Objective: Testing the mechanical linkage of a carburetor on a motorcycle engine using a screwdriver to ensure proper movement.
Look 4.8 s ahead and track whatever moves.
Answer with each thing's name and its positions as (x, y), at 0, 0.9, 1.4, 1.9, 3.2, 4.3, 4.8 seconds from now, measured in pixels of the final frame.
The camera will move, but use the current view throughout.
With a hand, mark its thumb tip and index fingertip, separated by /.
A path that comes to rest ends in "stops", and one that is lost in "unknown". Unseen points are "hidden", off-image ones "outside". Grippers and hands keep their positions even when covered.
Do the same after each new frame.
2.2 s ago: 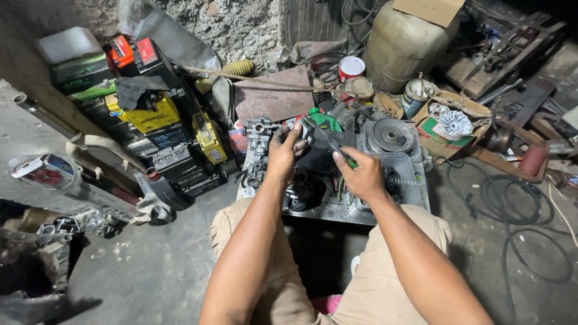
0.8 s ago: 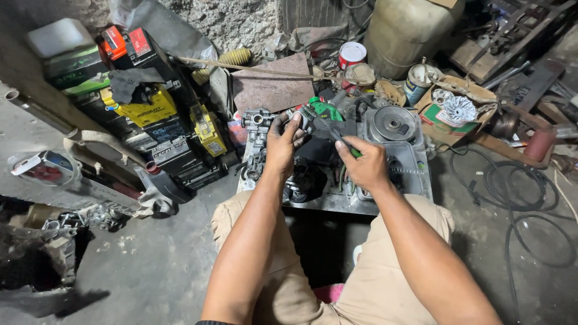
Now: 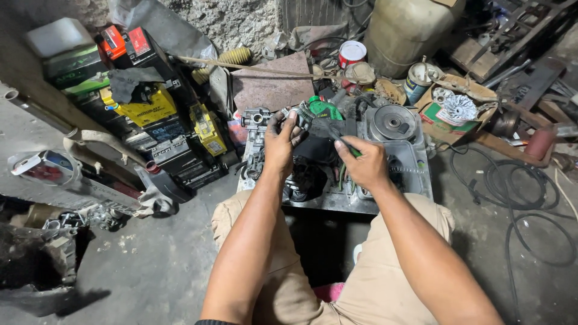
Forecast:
small metal carburetor: (292, 122) (290, 121) (287, 119) (288, 119) (308, 115) (295, 115) (295, 113)
green-handled brush tool: (332, 133) (340, 131) (349, 121) (351, 122) (347, 112) (339, 154) (345, 137)
left hand: (293, 113)/(288, 111) (290, 116)/(286, 115) (285, 113)/(281, 114) (293, 112)/(283, 116) (320, 116)/(298, 110) (307, 114)/(286, 115) (305, 114)/(288, 112)
right hand: (341, 144)/(339, 141) (342, 139)/(344, 136) (356, 140)/(355, 136) (358, 140)/(358, 138) (352, 125)/(355, 118) (338, 157)/(343, 150) (356, 148)/(350, 144)

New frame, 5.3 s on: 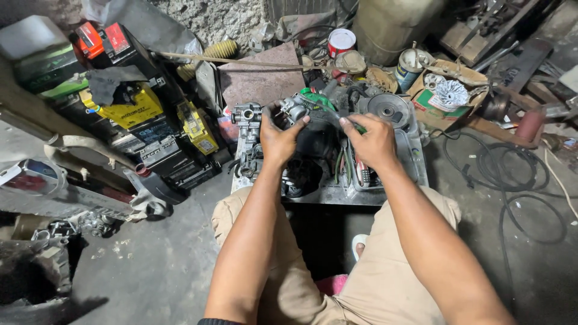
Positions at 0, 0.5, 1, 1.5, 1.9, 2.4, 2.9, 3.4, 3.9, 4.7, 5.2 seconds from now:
small metal carburetor: (289, 113) (291, 115) (294, 115) (296, 115) (297, 116) (296, 115) (296, 115) (295, 114) (300, 116) stops
green-handled brush tool: (335, 115) (331, 122) (327, 125) (326, 125) (328, 124) (330, 124) stops
right hand: (347, 123)/(347, 121) (340, 130)/(342, 127) (336, 136)/(335, 133) (335, 139)/(336, 135) (338, 134)/(335, 133) (342, 136)/(339, 138) (342, 136)/(339, 139) (341, 139)/(336, 142) stops

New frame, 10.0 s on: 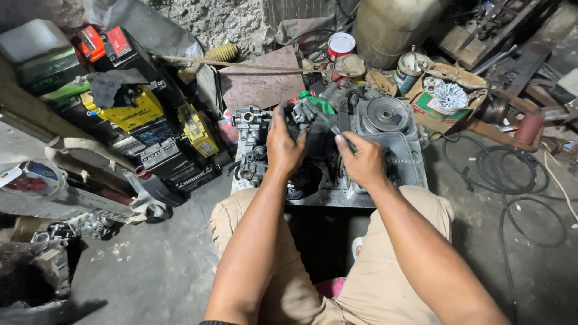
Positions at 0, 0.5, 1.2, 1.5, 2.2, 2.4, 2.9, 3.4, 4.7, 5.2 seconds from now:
left hand: (307, 132)/(283, 105) (307, 131)/(284, 104) (308, 131)/(287, 105) (307, 122)/(279, 109) (286, 110)/(289, 106) (281, 109)/(285, 106) (278, 108)/(284, 107) (277, 106)/(278, 105) (281, 112)/(284, 113) (294, 112)/(299, 113)

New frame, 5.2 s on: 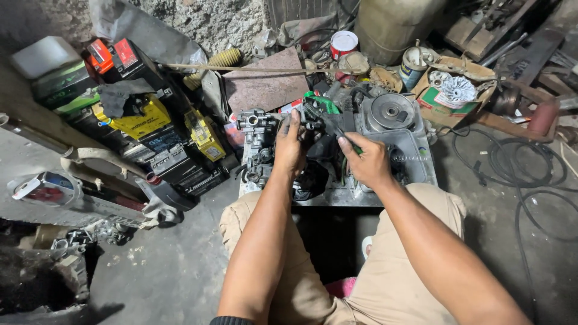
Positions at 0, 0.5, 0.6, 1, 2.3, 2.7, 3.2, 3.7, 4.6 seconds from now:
left hand: (296, 111)/(301, 111) (291, 107)/(304, 115) (295, 108)/(306, 115) (296, 108)/(306, 116) (303, 115)/(305, 117) (314, 120)/(310, 121) (313, 120)/(307, 117) (305, 114)/(305, 115) (299, 113)/(303, 113)

